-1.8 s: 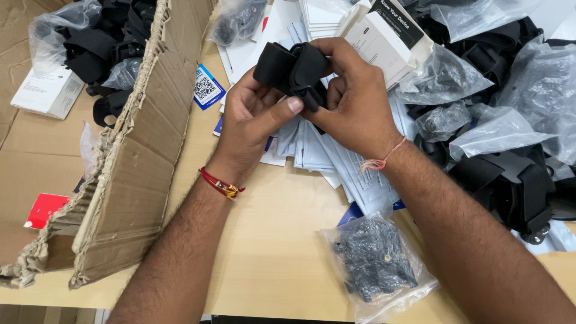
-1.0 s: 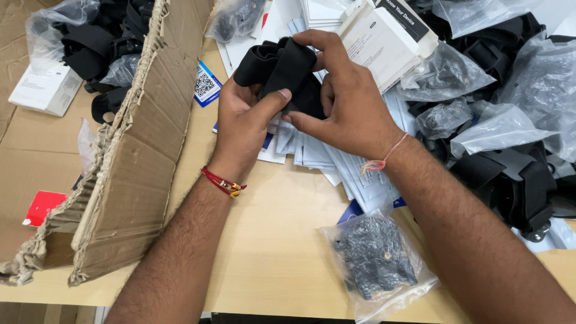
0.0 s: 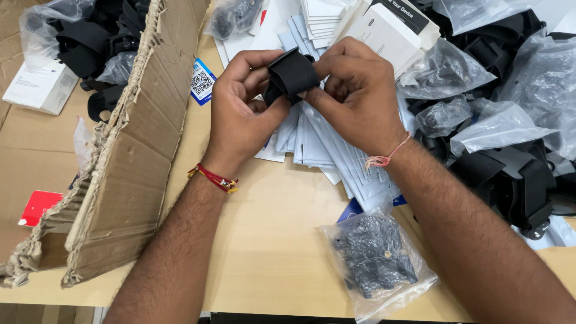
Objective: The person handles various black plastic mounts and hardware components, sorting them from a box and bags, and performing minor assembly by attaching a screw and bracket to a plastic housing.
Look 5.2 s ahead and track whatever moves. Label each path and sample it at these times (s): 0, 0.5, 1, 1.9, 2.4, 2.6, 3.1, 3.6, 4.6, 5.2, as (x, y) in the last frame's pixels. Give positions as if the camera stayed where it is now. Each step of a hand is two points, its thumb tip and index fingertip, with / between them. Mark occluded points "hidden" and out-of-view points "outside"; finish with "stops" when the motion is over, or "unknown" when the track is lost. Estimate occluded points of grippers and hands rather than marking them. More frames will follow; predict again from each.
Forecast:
black strap mount with buckle and thumbscrew: (291, 76) (299, 91) (284, 85) (281, 76) (308, 72) (309, 73) (275, 70) (285, 71) (70, 121) (100, 105)
left hand: (288, 98)/(281, 56) (298, 102)/(299, 66) (285, 86)/(282, 57) (284, 91)/(257, 38) (296, 98)/(248, 34) (289, 92)/(273, 51) (262, 83)/(247, 49) (283, 92)/(260, 52) (276, 93)/(277, 81) (284, 94)/(286, 88)
right hand: (307, 94)/(310, 80) (299, 93)/(302, 67) (295, 99)/(289, 90) (297, 97)/(303, 32) (306, 88)/(318, 56) (315, 85)/(323, 68) (302, 88)/(311, 56) (302, 91)/(304, 56) (98, 110)/(27, 92) (130, 91)/(117, 79)

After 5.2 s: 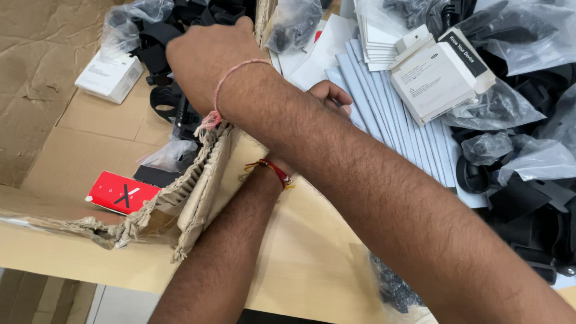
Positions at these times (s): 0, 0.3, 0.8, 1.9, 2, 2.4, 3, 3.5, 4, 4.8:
clear zip bag of small black hardware: (396, 286) (396, 286) (396, 286) (339, 154) (359, 128) (366, 111) (364, 134) (351, 115) (372, 108) (367, 118)
left hand: (350, 110)/(349, 104) (336, 125)/(336, 106) (357, 111)/(356, 105) (342, 83)/(352, 96) (322, 73)/(347, 92) (339, 86)/(338, 96) (368, 111)/(352, 101) (362, 104)/(363, 96) (369, 101)/(363, 97) (357, 93)/(365, 103)
right hand: (211, 88)/(199, 76) (203, 65)/(194, 64) (385, 145)/(377, 138) (401, 120)/(389, 129) (431, 94)/(414, 104) (409, 105)/(426, 66) (401, 114)/(398, 110) (383, 123)/(400, 94) (408, 98)/(404, 100) (396, 108)/(391, 100)

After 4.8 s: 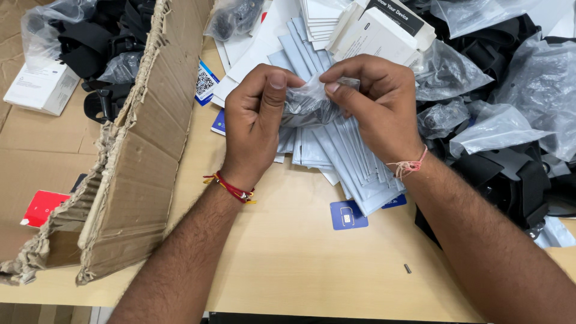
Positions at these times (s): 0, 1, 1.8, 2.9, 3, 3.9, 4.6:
clear zip bag of small black hardware: (311, 102) (293, 107) (305, 75) (50, 36) outside (90, 146) (90, 146)
left hand: (281, 78)/(298, 86) (284, 79)/(276, 100) (290, 82)/(301, 80) (284, 86)/(275, 84) (287, 82)/(281, 88) (304, 96)/(298, 85) (298, 101)/(292, 103)
right hand: (332, 88)/(326, 80) (302, 126)/(308, 85) (324, 94)/(334, 44) (157, 98)/(126, 16) (73, 92)/outside (115, 86)/(110, 71) (443, 29)/outside

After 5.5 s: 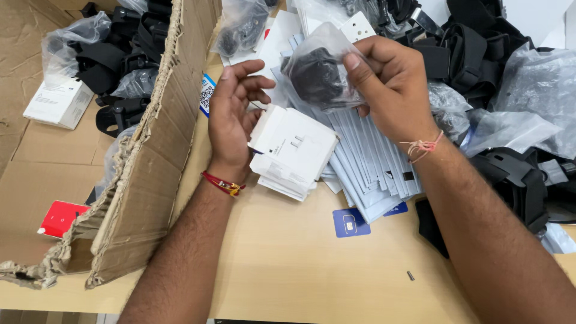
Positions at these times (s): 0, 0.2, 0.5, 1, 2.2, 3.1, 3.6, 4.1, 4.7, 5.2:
clear bag with a rounded black mount: (321, 74) (330, 83) (318, 101) (300, 90) (303, 106) (298, 124) (305, 128) (305, 99) (298, 106) (59, 10)
left hand: (228, 73)/(260, 65) (240, 82)/(258, 47) (315, 113)/(307, 94) (291, 92)/(282, 80) (321, 124)/(309, 92) (277, 82)/(287, 91) (283, 90)/(280, 103) (311, 112)/(305, 91) (241, 70)/(278, 69) (292, 105)/(304, 117)
right hand: (352, 57)/(343, 66) (370, 51)/(359, 69) (353, 64)/(338, 62) (338, 83)/(340, 77) (318, 113)/(324, 91) (303, 145)/(306, 101) (309, 149)/(310, 117) (307, 111)/(318, 71) (319, 116)/(317, 87) (109, 6)/outside

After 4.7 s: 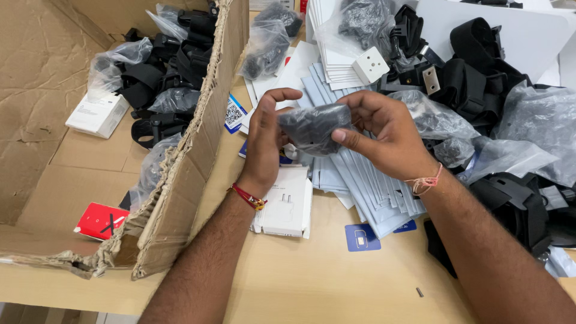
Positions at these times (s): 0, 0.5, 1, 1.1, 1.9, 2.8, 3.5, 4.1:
clear bag with a rounded black mount: (315, 128) (131, 48) (167, 99) stops
white plug adapter: (370, 66) (370, 66) (370, 66) (370, 66) (370, 66) (349, 141) (333, 262) (333, 262)
black strap mount with slider buckle: (407, 32) (407, 32) (407, 32) (407, 32) (407, 18) (341, 85) (321, 108) (322, 105)
left hand: (268, 96)/(298, 94) (308, 126)/(318, 137) (316, 133)/(311, 118) (310, 142)/(304, 145) (314, 128)/(311, 127) (326, 137)/(300, 95) (297, 113)/(296, 92) (317, 135)/(287, 73)
right hand: (334, 137)/(333, 112) (171, 46)/(179, 20) (180, 90)/(177, 77) (170, 73)/(167, 67) (358, 92)/(405, 24) (335, 140)/(319, 76) (326, 147)/(315, 95) (343, 72)/(354, 48)

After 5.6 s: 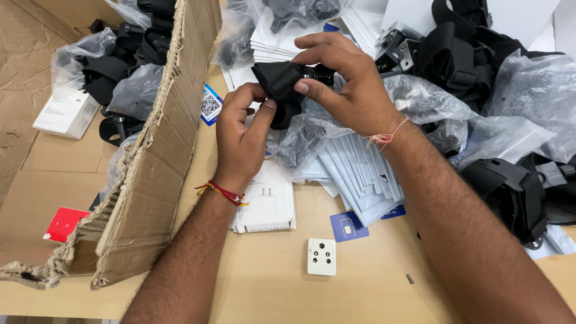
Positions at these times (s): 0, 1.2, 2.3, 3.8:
black strap mount with slider buckle: (286, 88) (292, 101) (289, 100) (286, 101)
left hand: (271, 103)/(271, 100) (273, 107)/(271, 75) (275, 102)/(266, 86) (267, 95)/(266, 85)
right hand: (296, 89)/(298, 64) (303, 93)/(295, 85) (304, 91)/(300, 78) (298, 98)/(318, 70)

